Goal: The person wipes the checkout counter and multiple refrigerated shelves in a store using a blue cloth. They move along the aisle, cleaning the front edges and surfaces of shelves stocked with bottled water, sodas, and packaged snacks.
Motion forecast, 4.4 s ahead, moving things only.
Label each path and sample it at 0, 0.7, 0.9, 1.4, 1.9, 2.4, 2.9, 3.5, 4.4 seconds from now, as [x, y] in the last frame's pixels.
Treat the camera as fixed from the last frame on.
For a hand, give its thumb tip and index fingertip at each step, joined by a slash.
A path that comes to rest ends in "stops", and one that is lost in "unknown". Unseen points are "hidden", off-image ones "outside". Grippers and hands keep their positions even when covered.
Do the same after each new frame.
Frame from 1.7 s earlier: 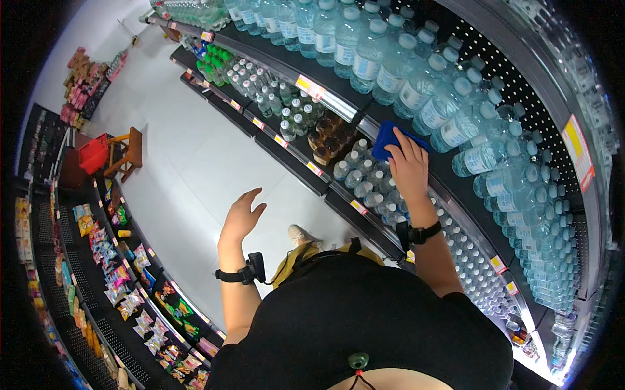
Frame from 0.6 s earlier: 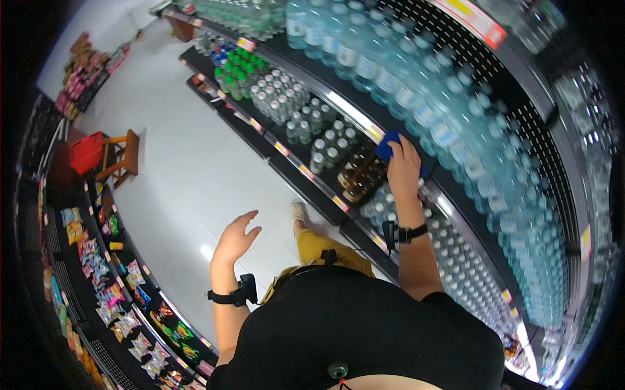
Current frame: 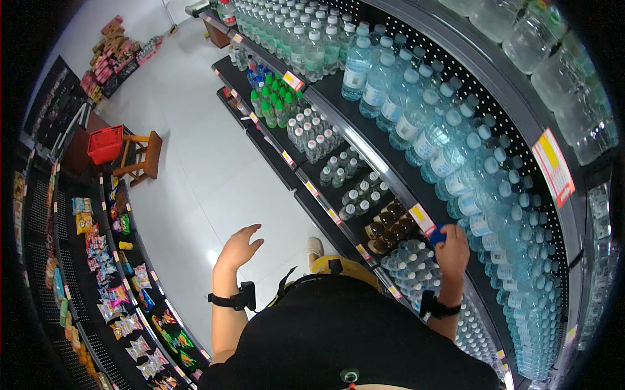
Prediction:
blue cloth: [439, 235] [418, 206] [410, 197] [391, 174] [406, 190] [368, 146] [412, 175] [392, 186] [294, 164]
left hand: [262, 241]/[259, 225] [269, 205]/[266, 190] [262, 208]/[258, 194] [262, 194]/[266, 178] [248, 193]/[251, 177] [216, 199]/[222, 184] [249, 179]/[259, 168] [297, 184]/[311, 161] [289, 151]/[298, 151]
right hand: [445, 242]/[446, 233] [384, 187]/[386, 172] [379, 177]/[380, 160] [382, 183]/[383, 172] [396, 197]/[396, 185] [348, 147]/[351, 136] [425, 183]/[435, 174] [429, 193]/[412, 161] [302, 159]/[313, 171]

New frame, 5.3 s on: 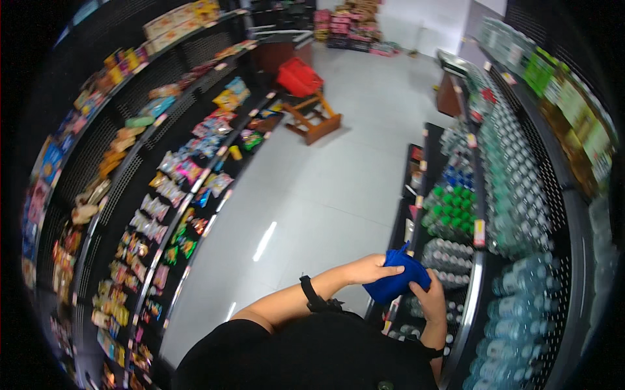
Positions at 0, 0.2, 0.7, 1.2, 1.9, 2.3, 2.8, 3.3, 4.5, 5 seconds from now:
blue cloth: [396, 277] [376, 267] [360, 258] [278, 224] [189, 210] [157, 165] [139, 188] [120, 183] [142, 154] [145, 157]
left hand: [403, 270]/[403, 275] [373, 261]/[375, 256] [342, 253]/[348, 244] [263, 211]/[264, 206] [183, 223]/[181, 214] [145, 187]/[153, 187] [136, 187]/[136, 188] [128, 183]/[116, 183] [151, 158]/[138, 152] [150, 156]/[138, 160]
right hand: [410, 283]/[415, 272] [398, 266]/[401, 258] [383, 241]/[378, 234] [295, 211]/[297, 198] [196, 202]/[195, 196] [157, 168]/[155, 163] [182, 151]/[177, 148] [198, 136]/[195, 134] [190, 120]/[185, 121] [203, 111]/[199, 113]

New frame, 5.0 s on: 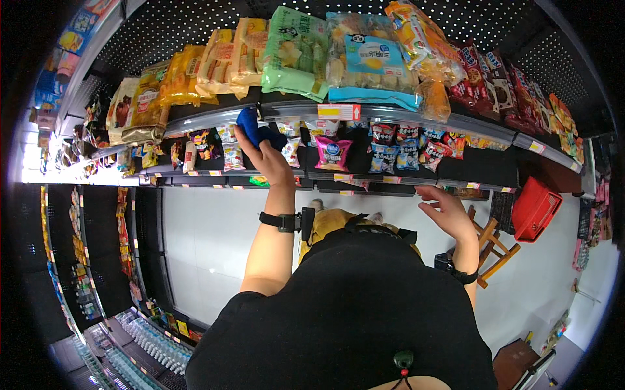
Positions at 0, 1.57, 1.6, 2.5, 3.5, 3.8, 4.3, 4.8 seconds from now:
blue cloth: [258, 131] [328, 132] [328, 132] [431, 132] [458, 132] [474, 132] [459, 135] [462, 182]
left hand: [268, 141]/[241, 123] [327, 156]/[325, 115] [324, 156]/[322, 114] [320, 145]/[341, 118] [318, 144]/[334, 119] [316, 143]/[333, 119] [316, 143]/[333, 122] [314, 138]/[329, 120]
right hand: [420, 206]/[417, 187] [330, 139]/[334, 112] [329, 139]/[333, 111] [438, 149]/[436, 124] [457, 154]/[462, 130] [468, 155]/[481, 130] [454, 159]/[465, 132] [470, 186]/[472, 172]

